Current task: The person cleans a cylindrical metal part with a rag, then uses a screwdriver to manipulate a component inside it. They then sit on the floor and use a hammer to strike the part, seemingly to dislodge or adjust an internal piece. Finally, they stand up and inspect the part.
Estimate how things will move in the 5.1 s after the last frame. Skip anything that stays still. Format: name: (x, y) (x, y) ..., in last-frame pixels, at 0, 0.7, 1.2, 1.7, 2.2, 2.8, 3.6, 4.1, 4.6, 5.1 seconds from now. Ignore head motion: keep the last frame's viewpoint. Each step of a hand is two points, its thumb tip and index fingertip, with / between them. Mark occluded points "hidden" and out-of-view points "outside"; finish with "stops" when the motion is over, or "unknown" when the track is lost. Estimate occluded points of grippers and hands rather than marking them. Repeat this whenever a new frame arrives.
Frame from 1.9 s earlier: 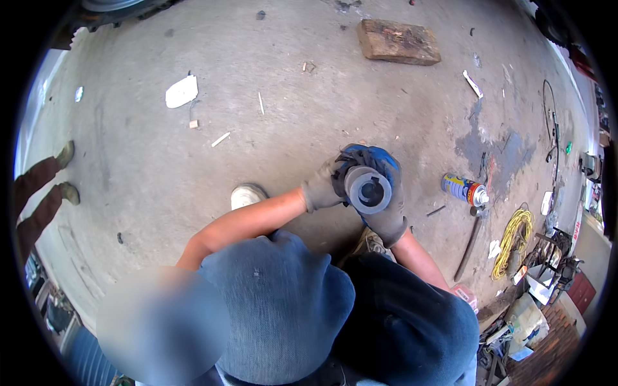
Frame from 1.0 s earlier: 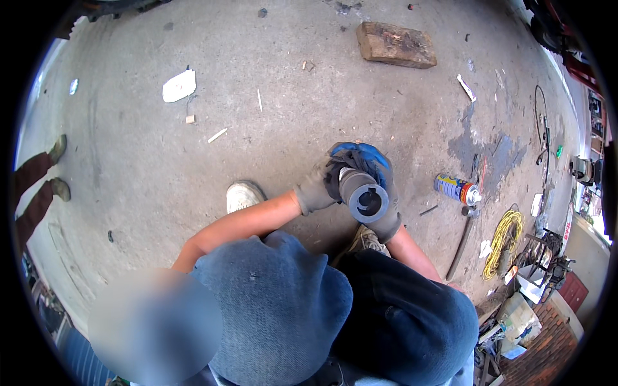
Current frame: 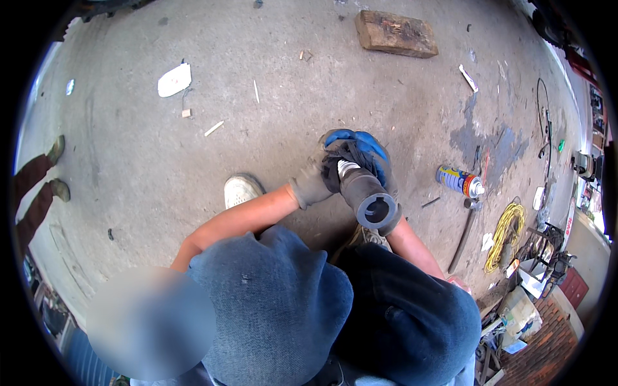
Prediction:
cylindrical metal part: (365, 193) (364, 182) (361, 173) (359, 170) (358, 172) (355, 172) (356, 173) (355, 180) (354, 180) (347, 177)
dark rag: (340, 161) (335, 162) (331, 161) (329, 160) (329, 160) (327, 160) (327, 161) (325, 162) (326, 162) (319, 164)
left hand: (355, 181)/(362, 153) (350, 180)/(356, 154) (343, 183)/(351, 159) (341, 186)/(351, 161) (341, 187)/(351, 162) (340, 182)/(349, 161) (348, 180)/(351, 149) (345, 184)/(347, 151) (345, 182)/(351, 160) (333, 182)/(340, 160)
right hand: (339, 187)/(347, 146) (336, 187)/(347, 149) (335, 184)/(348, 150) (334, 185)/(348, 150) (335, 186)/(350, 149) (334, 185)/(349, 147) (335, 184)/(351, 146) (334, 184)/(346, 147) (336, 184)/(344, 152) (325, 185)/(327, 153)

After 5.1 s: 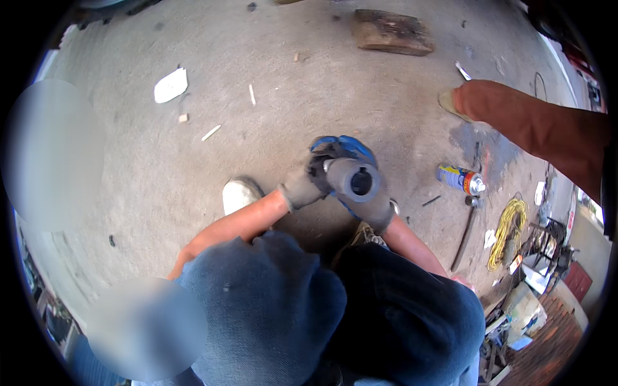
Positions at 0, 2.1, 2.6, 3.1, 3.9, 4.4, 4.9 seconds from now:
cylindrical metal part: (350, 177) (571, 236) (545, 300) (516, 352) outside outside outside
dark rag: (322, 164) (581, 233) (554, 296) (525, 350) outside stops
left hand: (336, 182)/(343, 159) (563, 248)/(562, 240) (546, 302)/(546, 297) (519, 353)/(519, 350) outside outside outside
right hand: (328, 185)/(329, 153) outside outside outside outside outside outside

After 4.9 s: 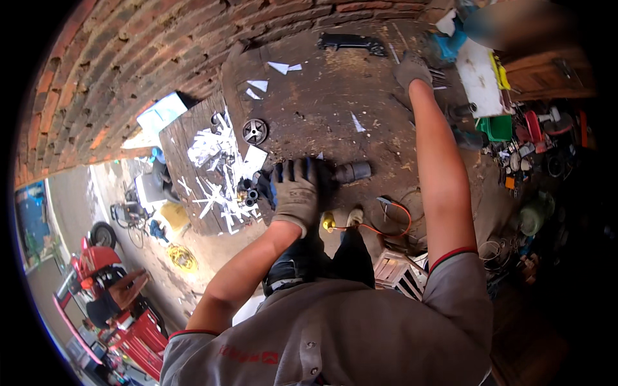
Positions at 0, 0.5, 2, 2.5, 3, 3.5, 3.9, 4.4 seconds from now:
cylindrical metal part: (340, 174) (340, 161) (330, 161) (337, 156) (330, 165) (327, 179) (321, 177) (321, 170)
dark rag: (317, 179) (315, 172) (335, 185) stops
long metal screwdriver: hidden hidden (323, 201) (349, 170) (330, 189) (371, 203) (372, 211) (315, 212)
left hand: (319, 189)/(310, 158) (316, 176)/(308, 155) (338, 170)/(323, 156) (339, 166)/(323, 151) (337, 173)/(326, 153) (337, 185)/(327, 163) (334, 181)/(329, 163) (331, 180)/(324, 158)
right hand: (398, 62)/(407, 58) (429, 61)/(425, 58) (363, 225)/(351, 207) (380, 188)/(385, 173) (364, 213)/(359, 196) (411, 231)/(415, 206) (407, 227)/(404, 206) (340, 215)/(325, 201)

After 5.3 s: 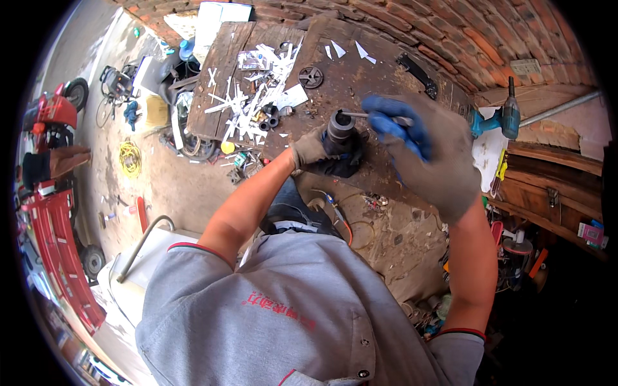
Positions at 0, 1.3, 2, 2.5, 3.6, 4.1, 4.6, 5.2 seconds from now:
cylindrical metal part: (339, 129) (345, 140) (345, 146) (344, 144) (346, 156) stops
long metal screwdriver: (377, 117) (366, 98) (394, 121) (402, 136) (392, 157) (396, 157) (412, 158) (414, 161)
left hand: (346, 154)/(350, 133) (345, 162)/(352, 132) (347, 163)/(350, 132) (347, 160)/(352, 133) (345, 169)/(353, 139) stops
right hand: (388, 122)/(380, 97) (364, 95)/(371, 73) (408, 124)/(401, 103) (418, 142)/(416, 119) (404, 164)/(405, 144) (407, 162)/(410, 143) (432, 167)/(437, 149) (436, 171)/(438, 151)

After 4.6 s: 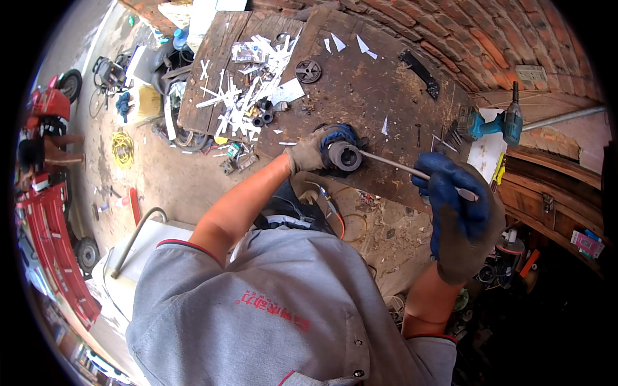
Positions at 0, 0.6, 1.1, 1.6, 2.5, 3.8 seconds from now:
cylindrical metal part: (343, 154) (341, 153) (341, 151) (338, 145) (225, 219) (117, 234)
dark rag: (336, 167) (337, 167) (338, 167) (347, 164) (211, 242) (129, 239)
long metal screwdriver: (415, 173) (417, 175) (416, 177) (445, 207) (379, 301) (163, 189)
left hand: (341, 166)/(350, 138) (341, 166)/(350, 139) (341, 163)/(349, 138) (341, 156)/(349, 135) (218, 230)/(209, 220) (122, 238)/(123, 236)
right hand: (436, 184)/(442, 165) (440, 187)/(443, 166) (433, 187)/(438, 169) (467, 223)/(466, 208) (386, 306)/(386, 301) (158, 182)/(162, 179)

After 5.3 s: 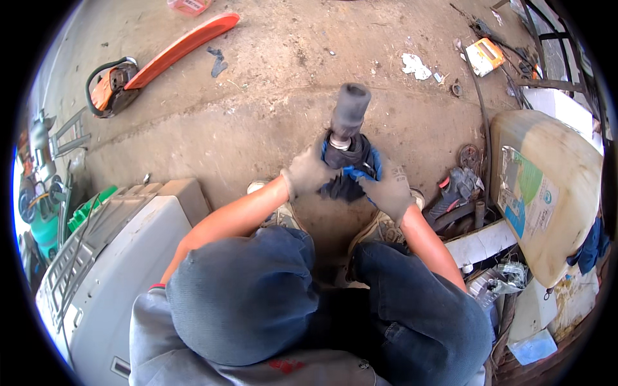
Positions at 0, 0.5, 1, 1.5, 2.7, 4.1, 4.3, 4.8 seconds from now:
cylindrical metal part: (347, 121) (360, 157) (352, 150) (324, 153) (296, 121) (318, 174) stops
dark rag: (347, 169) (341, 209) (325, 200) (316, 199) (420, 166) (457, 148) stops
left hand: (345, 169)/(332, 141) (324, 197)/(325, 181) (294, 182)/(296, 168) (300, 177)/(292, 169) (315, 140)/(308, 116) (335, 170)/(331, 140) (334, 171)/(328, 134) (214, 96)/(200, 82)
right hand: (356, 178)/(363, 151) (370, 209)/(372, 201) (352, 212)/(356, 198) (324, 201)/(345, 177) (431, 186)/(439, 171) (488, 162)/(494, 158) (495, 155)/(494, 146) (597, 180)/(596, 137)

